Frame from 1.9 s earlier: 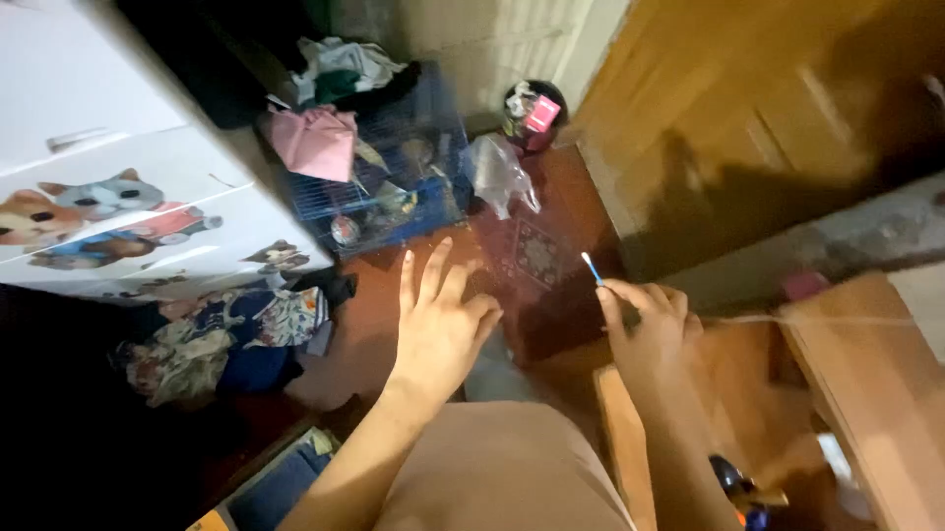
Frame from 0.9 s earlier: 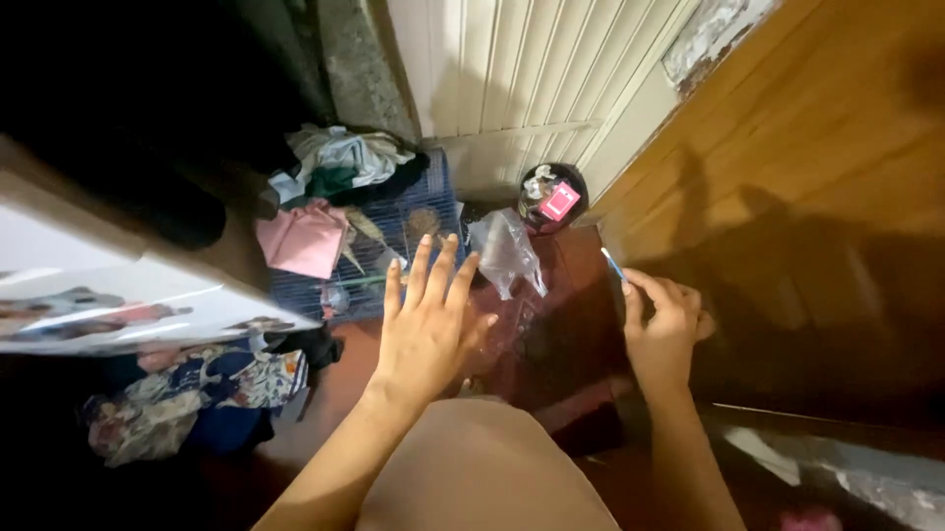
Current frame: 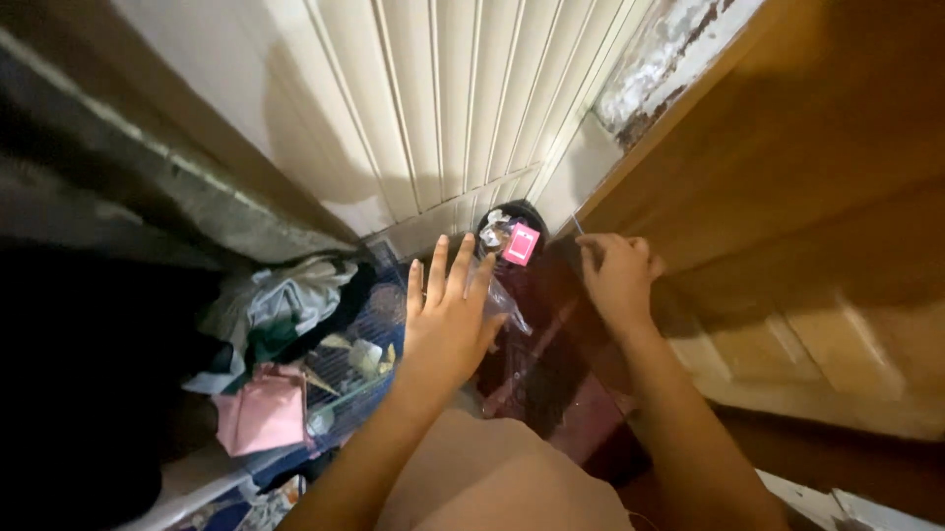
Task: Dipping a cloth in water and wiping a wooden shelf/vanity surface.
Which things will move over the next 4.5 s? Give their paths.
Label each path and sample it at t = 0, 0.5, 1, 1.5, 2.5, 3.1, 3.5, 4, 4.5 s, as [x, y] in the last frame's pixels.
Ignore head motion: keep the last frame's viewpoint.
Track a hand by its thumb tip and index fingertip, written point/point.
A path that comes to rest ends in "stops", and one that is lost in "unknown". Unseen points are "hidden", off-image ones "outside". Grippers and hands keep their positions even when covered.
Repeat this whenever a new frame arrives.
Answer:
left hand: [501, 320]/[488, 254] [501, 325]/[498, 260] [518, 330]/[516, 264] [534, 376]/[546, 304] [568, 527]/[612, 449] outside outside outside outside
right hand: [584, 252]/[581, 243] [589, 254]/[604, 219] [566, 301]/[600, 268] [554, 365]/[606, 336] outside outside outside outside outside

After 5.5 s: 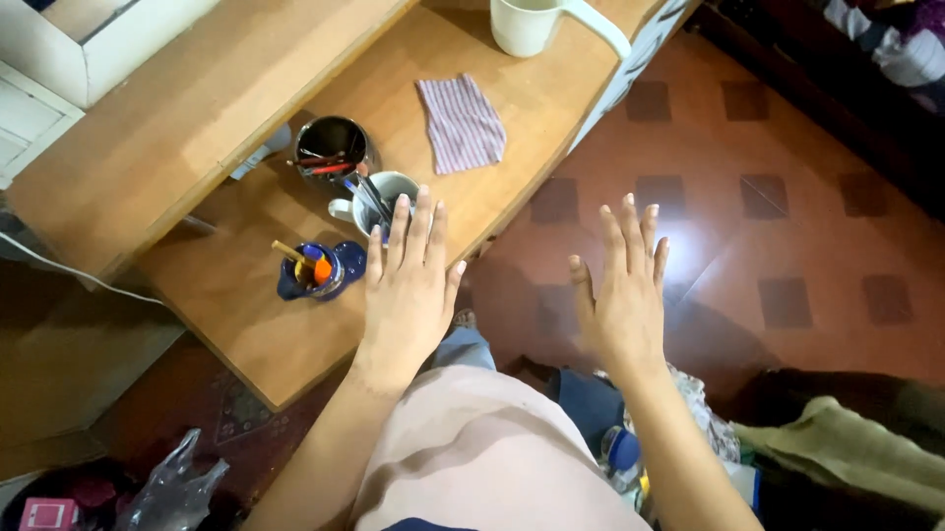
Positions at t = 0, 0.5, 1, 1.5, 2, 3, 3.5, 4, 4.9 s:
purple striped cloth: [461, 124] [461, 124] [461, 124] [461, 124] [461, 124] [493, 173] [599, 10] [564, 69] [568, 104]
left hand: [460, 266]/[437, 205] [446, 234]/[428, 166] [455, 213]/[433, 146] [486, 180]/[454, 121] [485, 189]/[443, 140] [477, 169]/[435, 115] [517, 113]/[469, 61] [529, 100]/[486, 51] [524, 101]/[487, 46]
right hand: [574, 261]/[609, 211] [551, 231]/[589, 186] [555, 194]/[586, 146] [562, 157]/[575, 105] [519, 188]/[507, 143] [508, 205]/[509, 204] [597, 51]/[595, 30] [564, 102]/[543, 76] [566, 132]/[565, 114]

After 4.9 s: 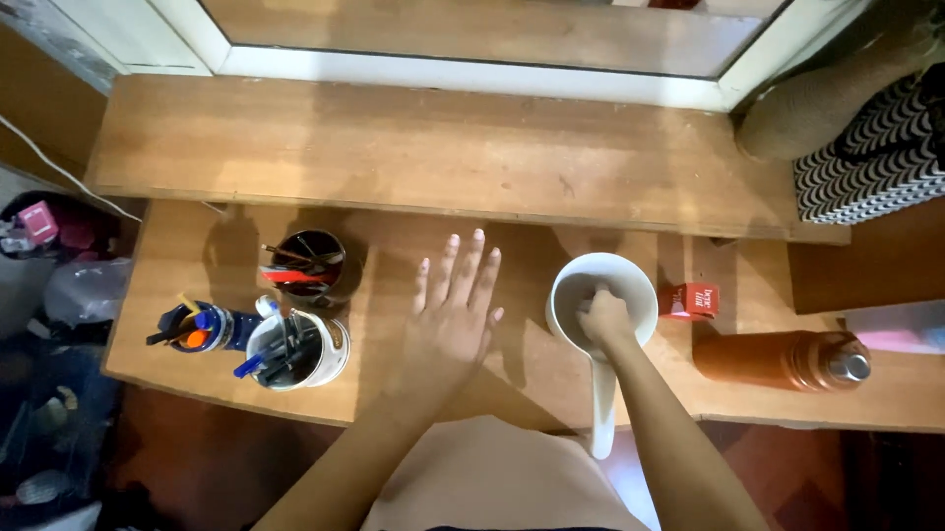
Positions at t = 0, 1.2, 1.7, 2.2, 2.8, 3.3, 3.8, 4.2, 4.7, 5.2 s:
purple striped cloth: [580, 302] [585, 303] [607, 293] [616, 286] [630, 276] [689, 265] [651, 272] [623, 277] [591, 282] [518, 325]
left hand: [498, 308]/[493, 247] [499, 307]/[492, 247] [494, 305]/[489, 247] [491, 305]/[491, 249] [493, 308]/[494, 250] [493, 307]/[497, 248] [492, 304]/[495, 246] [492, 303]/[493, 244] [518, 323]/[513, 279] [511, 313]/[510, 300]
right hand: [580, 310]/[593, 293] [585, 308]/[574, 291] [582, 275]/[583, 298] [620, 273]/[622, 301] [620, 251]/[610, 243] [731, 235]/[690, 286] [733, 225]/[725, 275] [717, 238]/[700, 278] [630, 262]/[593, 242] [532, 320]/[523, 289]

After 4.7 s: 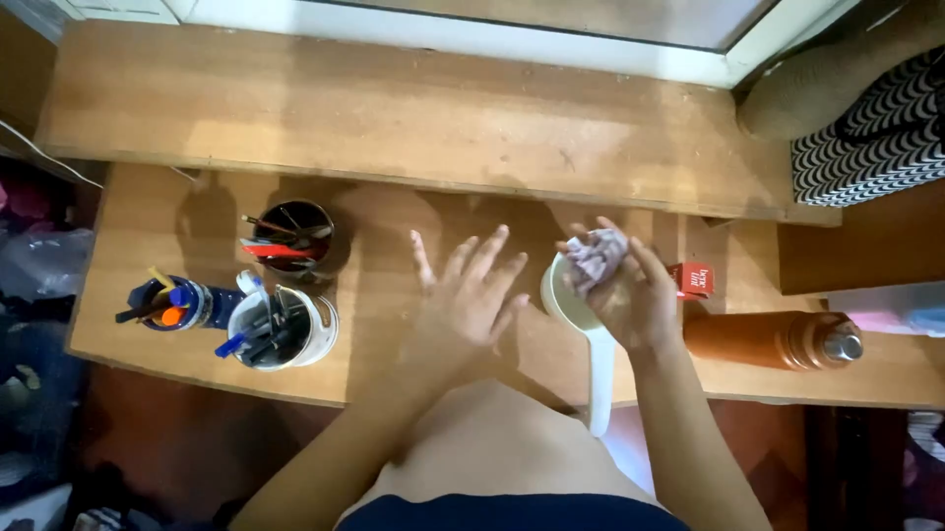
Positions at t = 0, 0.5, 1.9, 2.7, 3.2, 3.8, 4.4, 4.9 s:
purple striped cloth: [595, 258] [523, 300] [537, 304] [543, 229] [515, 155] [512, 148] [564, 139] [569, 114]
left hand: [522, 298]/[518, 253] [517, 288]/[516, 275] [529, 304]/[526, 275] [490, 254]/[483, 247] [455, 165]/[434, 136] [453, 202]/[434, 167] stops
right hand: [635, 238]/[598, 218] [536, 296]/[525, 265] [542, 323]/[543, 311] [583, 218]/[585, 204] [552, 124]/[584, 102] [484, 142]/[524, 115] [540, 133]/[573, 96] [541, 85]/[590, 57]

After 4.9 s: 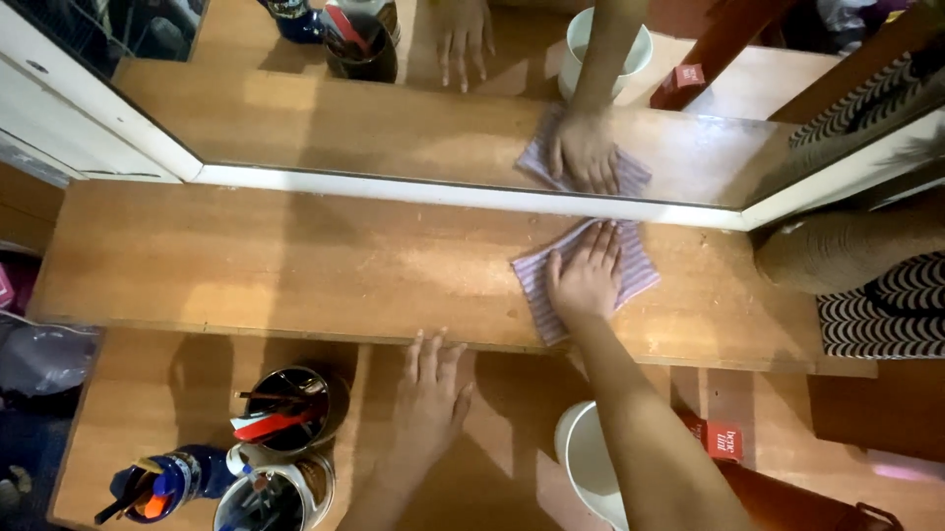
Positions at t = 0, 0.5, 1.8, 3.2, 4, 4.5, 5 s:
purple striped cloth: [585, 276] [533, 270] [695, 280] [721, 305] [756, 329] [725, 327] [670, 308]
left hand: [471, 385]/[456, 341] [474, 387]/[459, 341] [480, 391]/[475, 338] [496, 394]/[488, 342] [497, 398]/[493, 344] [496, 398]/[490, 346] [484, 401]/[477, 351]
right hand: [556, 249]/[603, 223] [499, 247]/[553, 219] [682, 261]/[698, 225] [717, 291]/[741, 255] [757, 303]/[799, 287] [703, 311]/[751, 295] [636, 289]/[681, 265]

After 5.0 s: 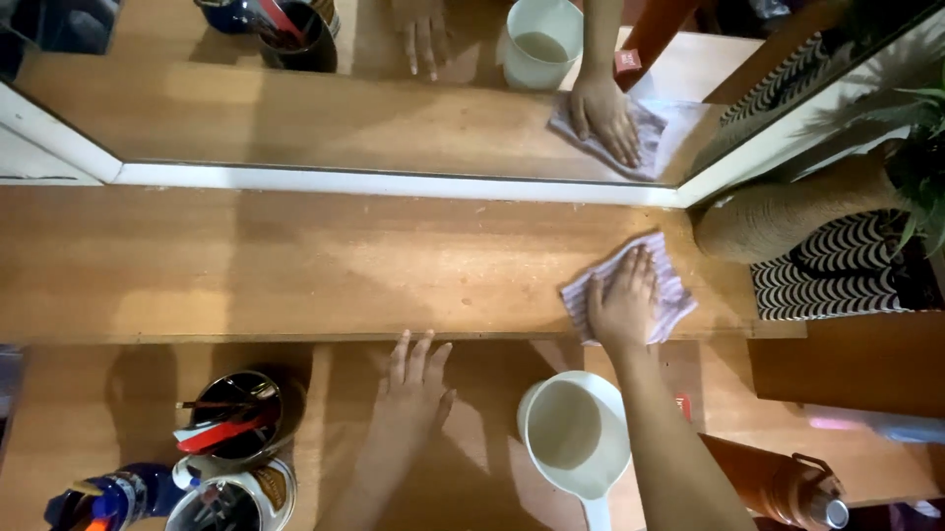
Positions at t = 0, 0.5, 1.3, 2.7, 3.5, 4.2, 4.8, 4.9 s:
purple striped cloth: [629, 291] [533, 270] [529, 277] [472, 255] [420, 276] [486, 285] [468, 303] [479, 307]
left hand: [451, 393]/[442, 344] [438, 394]/[428, 337] [429, 389]/[410, 338] [412, 391]/[396, 339] [408, 393]/[388, 343] [392, 404]/[379, 350] [408, 417]/[394, 363] [411, 419]/[399, 366]
right hand: [596, 274]/[638, 248] [497, 262]/[527, 224] [501, 274]/[519, 234] [438, 229]/[492, 206] [386, 292]/[395, 246] [461, 296]/[479, 250] [432, 338]/[451, 285] [449, 343]/[464, 294]

